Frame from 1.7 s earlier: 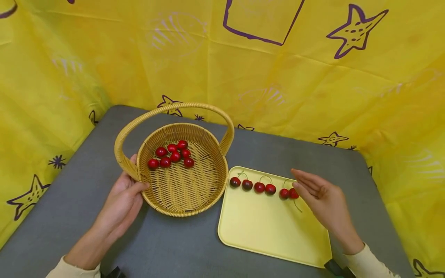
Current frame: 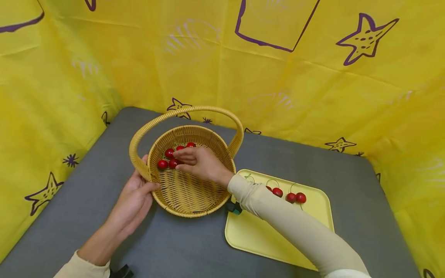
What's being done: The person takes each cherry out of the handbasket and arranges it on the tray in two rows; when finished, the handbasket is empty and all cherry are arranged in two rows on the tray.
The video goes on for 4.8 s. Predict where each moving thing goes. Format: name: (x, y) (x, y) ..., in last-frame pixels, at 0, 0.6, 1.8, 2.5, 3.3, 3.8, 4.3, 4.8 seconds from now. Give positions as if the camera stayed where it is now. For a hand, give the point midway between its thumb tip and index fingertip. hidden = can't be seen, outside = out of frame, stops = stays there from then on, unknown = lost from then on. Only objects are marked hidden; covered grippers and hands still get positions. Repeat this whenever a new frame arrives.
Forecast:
red cherry: (173, 164) (174, 164) (229, 165) (319, 193) (315, 200) stops
right hand: (171, 162) (170, 164) (227, 167) (319, 196) (313, 202) (315, 199) (286, 181) (199, 164)

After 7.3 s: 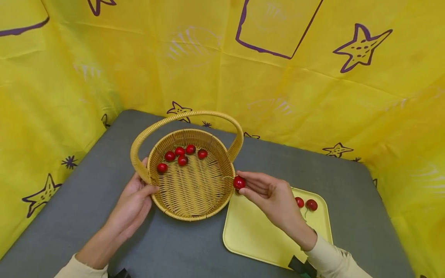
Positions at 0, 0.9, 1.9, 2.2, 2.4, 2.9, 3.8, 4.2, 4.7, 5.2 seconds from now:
red cherry: (239, 183) (241, 207) stops
red cherry: (162, 168) (162, 168) (162, 168) (162, 168) (162, 168) (162, 168) (162, 168) (162, 176) (167, 169) (236, 172)
right hand: (236, 185) (238, 209) (240, 198) (228, 181) (207, 172) (163, 167) (159, 171) (157, 177) (164, 172) (237, 174)

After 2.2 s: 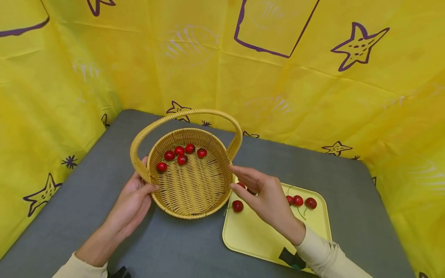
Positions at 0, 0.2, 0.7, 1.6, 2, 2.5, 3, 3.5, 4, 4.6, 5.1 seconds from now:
red cherry: (161, 167) (161, 167) (161, 167) (161, 167) (161, 175) (166, 168) (235, 171) (254, 203) (253, 210) stops
right hand: (227, 179) (206, 170) (163, 166) (158, 170) (156, 176) (163, 171) (235, 173) (255, 208) (253, 215) (252, 214) (258, 200)

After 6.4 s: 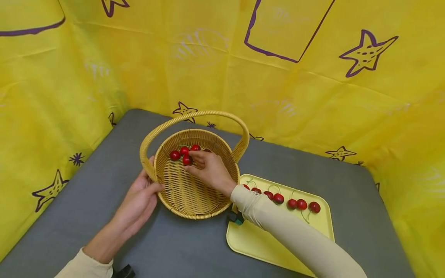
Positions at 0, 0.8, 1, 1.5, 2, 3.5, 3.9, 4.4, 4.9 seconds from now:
red cherry: (187, 161) (184, 158) (184, 159) (185, 164) (238, 171) (270, 212) (269, 213) (267, 219) (267, 219)
right hand: (183, 161) (180, 159) (179, 160) (182, 163) (235, 172) (269, 217) (268, 218) (271, 214) (217, 172)

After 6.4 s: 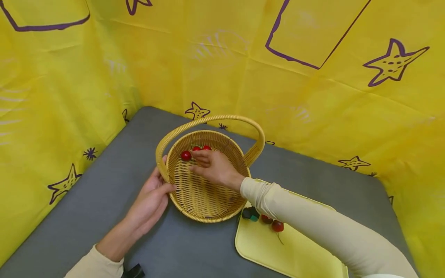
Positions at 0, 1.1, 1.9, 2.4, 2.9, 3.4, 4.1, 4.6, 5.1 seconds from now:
red cherry: (186, 156) (184, 156) (185, 159) (194, 164) (275, 177) (303, 211) (296, 230) (297, 231) (293, 230)
right hand: (187, 160) (181, 153) (178, 160) (189, 164) (273, 180) (303, 213) (294, 233) stops

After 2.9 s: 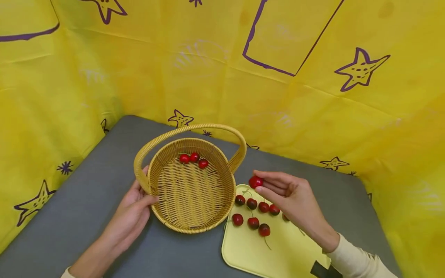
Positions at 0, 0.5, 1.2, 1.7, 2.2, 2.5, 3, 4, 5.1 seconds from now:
red cherry: (256, 182) (285, 212) (279, 231) (280, 232) (277, 231) (278, 231) hidden hidden hidden
right hand: (254, 185) (285, 215) (277, 234) (277, 235) (275, 235) (279, 229) (234, 196) (196, 161) (193, 166)

